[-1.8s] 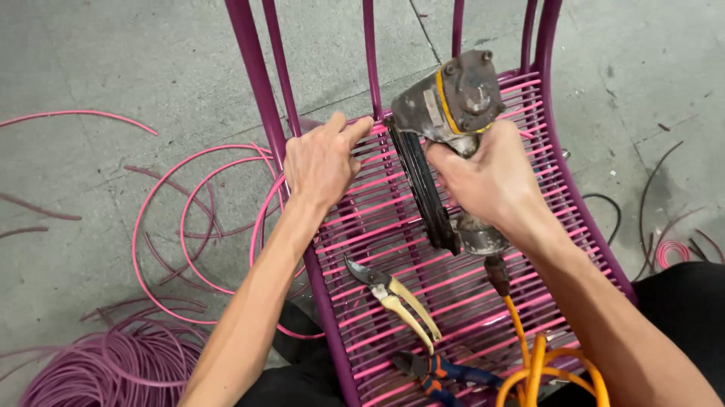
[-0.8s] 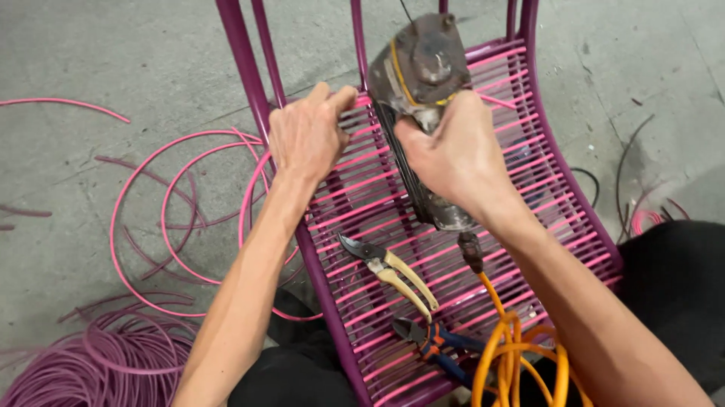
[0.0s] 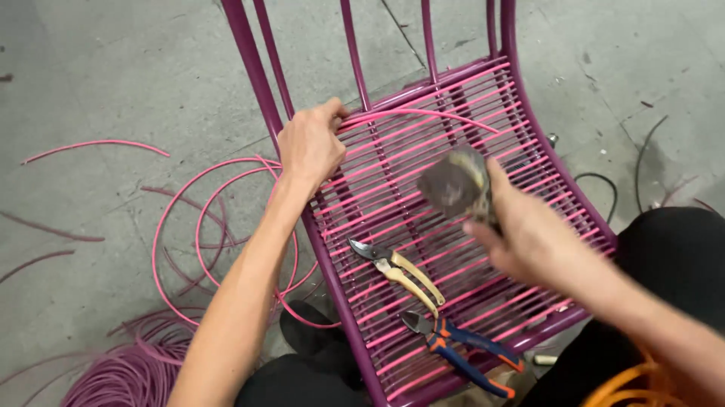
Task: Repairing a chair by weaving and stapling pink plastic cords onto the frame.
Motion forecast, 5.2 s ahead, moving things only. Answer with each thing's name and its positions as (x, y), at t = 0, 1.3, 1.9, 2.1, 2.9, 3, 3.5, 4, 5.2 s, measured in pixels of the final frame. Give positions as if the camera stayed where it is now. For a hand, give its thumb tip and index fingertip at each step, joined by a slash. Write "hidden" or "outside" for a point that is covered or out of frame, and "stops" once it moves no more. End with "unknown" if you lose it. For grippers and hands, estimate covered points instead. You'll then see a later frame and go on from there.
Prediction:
pneumatic staple gun: (476, 201) (481, 228) stops
long pink plastic cord: (227, 232) (226, 204) (242, 219) (240, 224) (228, 228) (229, 242) (226, 239) (233, 226) (247, 203)
purple plastic cord: (159, 328) (178, 281) (181, 299) (173, 307) (70, 297) (48, 293) (123, 294) (86, 266) (240, 272)
left hand: (334, 128)/(344, 113) (363, 123)/(348, 126) (371, 127)/(354, 124) (356, 133)/(348, 130) (306, 160)/(314, 142) (303, 158)/(312, 142) (284, 156)/(296, 147) (280, 172)/(300, 144) (284, 165)/(302, 145)
right hand: (468, 227)/(486, 160) (389, 127)/(379, 113) (386, 126)/(376, 116) (389, 128)/(385, 118) (344, 156)/(334, 145) (345, 155)/(331, 145) (333, 137)/(317, 134) (340, 144)/(319, 136) (340, 156)/(324, 142)

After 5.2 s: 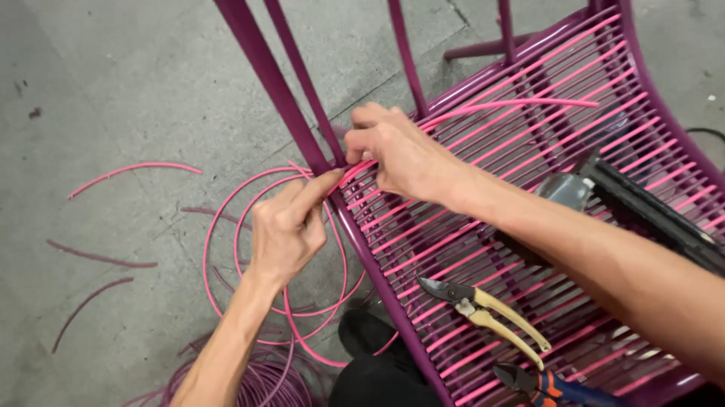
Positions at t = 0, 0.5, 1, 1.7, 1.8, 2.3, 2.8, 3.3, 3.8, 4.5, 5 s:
pneumatic staple gun: (589, 203) (589, 203) (589, 203) (557, 222) (484, 215) (387, 200) (379, 209) (382, 206) (514, 213) (594, 266) (594, 266)
cream-handled pruning shears: (478, 308) (478, 308) (478, 308) (478, 308) (478, 308) (478, 308) (478, 308) (478, 308) (478, 308) (478, 308) (429, 259)
long pink plastic cord: (278, 260) (282, 262) (276, 267) (266, 271) (262, 273) (258, 281) (256, 285) (257, 287) (264, 283) (271, 289) (271, 289)
purple plastic cord: (285, 350) (268, 343) (267, 348) (258, 355) (254, 355) (254, 360) (254, 364) (260, 359) (268, 349) (294, 326) (292, 340)
left hand: (315, 199)/(334, 173) (307, 216)/(340, 175) (306, 212)/(333, 168) (298, 208)/(324, 167) (296, 207)/(323, 167) (297, 198)/(321, 163) (297, 196)/(321, 166) (300, 192)/(324, 165) (303, 201)/(316, 168) (311, 211)/(302, 205) (320, 196)/(306, 202)
right hand: (382, 171)/(359, 158) (380, 173)/(356, 161) (423, 152)/(387, 119) (525, 252)/(543, 211) (461, 242)/(466, 227) (376, 219)/(381, 236) (368, 226)/(369, 231) (369, 223)/(386, 235) (484, 254)/(502, 233) (492, 318)/(508, 255) (426, 305)/(411, 278)

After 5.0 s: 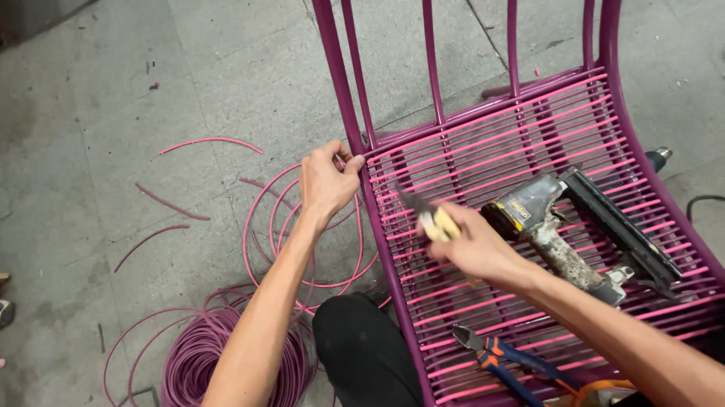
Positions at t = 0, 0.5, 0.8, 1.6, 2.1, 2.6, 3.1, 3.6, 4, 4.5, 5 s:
cream-handled pruning shears: (433, 220) (392, 189) (379, 187) (376, 183) (375, 182) (453, 230) (442, 237) (446, 233) (446, 229) (449, 229) (496, 246)
long pink plastic cord: (304, 240) (304, 240) (304, 240) (304, 240) (304, 240) (304, 240) (304, 240) (304, 240) (299, 247) (293, 238) (367, 197)
purple plastic cord: (314, 266) (309, 269) (309, 269) (307, 275) (309, 277) (264, 310) hidden hidden hidden hidden hidden
left hand: (358, 159)/(347, 163) (359, 160)/(346, 165) (358, 160)/(349, 164) (355, 163)/(354, 159) (351, 160)/(349, 158) (330, 215)/(323, 223) (342, 262)/(338, 264) (350, 273)/(331, 263) (350, 291)/(343, 284) (302, 273)/(295, 269) (329, 180)/(322, 199)
right hand: (424, 251)/(415, 231) (380, 192)/(384, 201) (369, 190)/(382, 192) (369, 185)/(382, 181) (368, 183)/(383, 193) (445, 245)/(454, 236) (464, 268)/(463, 212) (451, 258)/(457, 213) (449, 260)/(460, 216) (449, 257)/(460, 211) (481, 211)/(468, 203)

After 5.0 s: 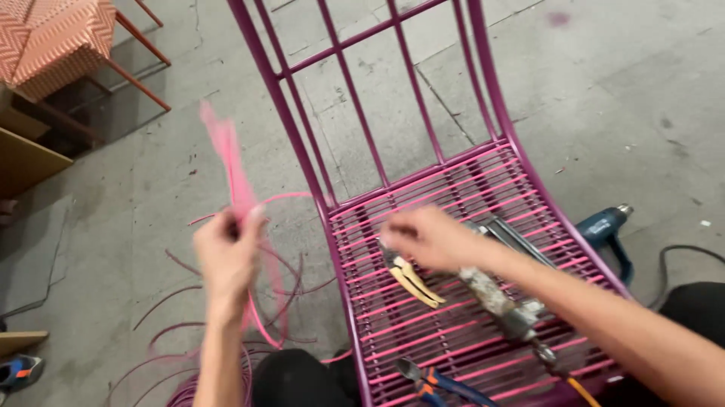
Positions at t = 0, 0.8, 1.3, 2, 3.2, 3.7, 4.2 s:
long pink plastic cord: (244, 215) (370, 252) (367, 247) (371, 262) (327, 253) (308, 255) (288, 257)
purple plastic cord: hidden (280, 344) (284, 321) (270, 322) (317, 234) (360, 191) (402, 149)
left hand: (263, 214)/(261, 228) (396, 197)/(401, 194) (390, 126)/(396, 134) (367, 148)/(368, 151) (114, 343)/(120, 330) unknown
right hand: (385, 240)/(386, 236) (438, 159)/(418, 187) (445, 162)/(417, 179) (446, 167)/(437, 178) (609, 57)/(623, 75) unknown

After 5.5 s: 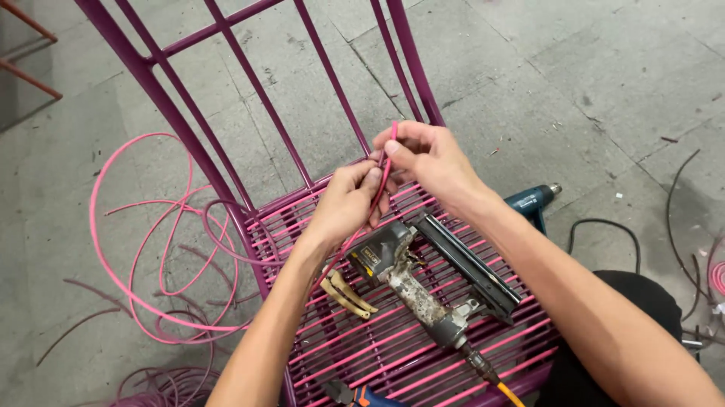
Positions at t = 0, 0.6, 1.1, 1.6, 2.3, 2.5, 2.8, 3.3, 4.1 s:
long pink plastic cord: (170, 249) (178, 236) (181, 233) (181, 233) (178, 233) (181, 242) (168, 237) (178, 239) (175, 237)
purple plastic cord: (224, 226) (233, 208) (235, 205) (235, 207) (235, 227) (222, 234) (196, 237) (232, 211) (229, 221)
left hand: (379, 166)/(392, 190) (306, 164)/(304, 179) (309, 158)/(313, 132) (308, 160)/(326, 131) (394, 198)/(385, 212) (368, 180)/(366, 196) (325, 189)/(321, 187) (341, 178)/(332, 169) (360, 201)/(361, 199)
right hand: (386, 145)/(376, 140) (390, 146)/(383, 155) (386, 152)/(380, 160) (381, 158)/(376, 165) (379, 166)/(373, 168) (424, 153)/(410, 154) (497, 94)/(495, 105) (475, 104)/(456, 106) (370, 187)/(360, 168)

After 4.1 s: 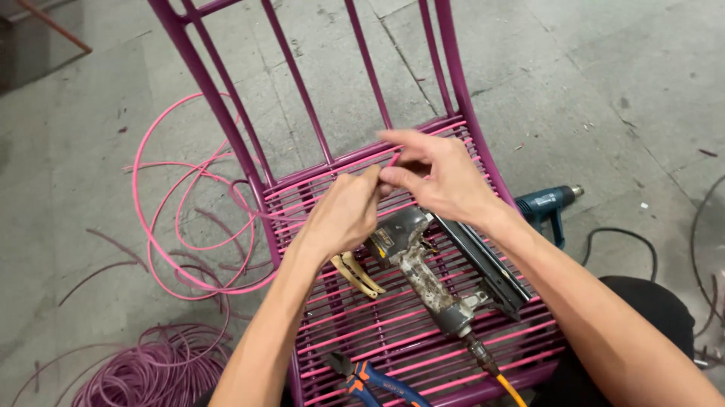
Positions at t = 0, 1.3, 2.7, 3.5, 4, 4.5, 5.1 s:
long pink plastic cord: (193, 209) (204, 223) (189, 206) (217, 224) (204, 219) (205, 213) (206, 208)
purple plastic cord: (246, 198) (247, 202) (236, 187) (269, 219) (390, 138) (388, 150) (384, 147)
left hand: (376, 189)/(378, 187) (375, 169)/(379, 165) (318, 172)/(323, 181) (382, 160)/(391, 149) (366, 157)/(371, 165) (369, 168)/(372, 182) (380, 154)/(385, 160)
right hand: (388, 175)/(380, 155) (406, 147)/(410, 145) (461, 103)/(458, 108) (416, 141)/(408, 140) (420, 122)/(412, 134) (409, 141)/(405, 137) (396, 151)/(392, 147)

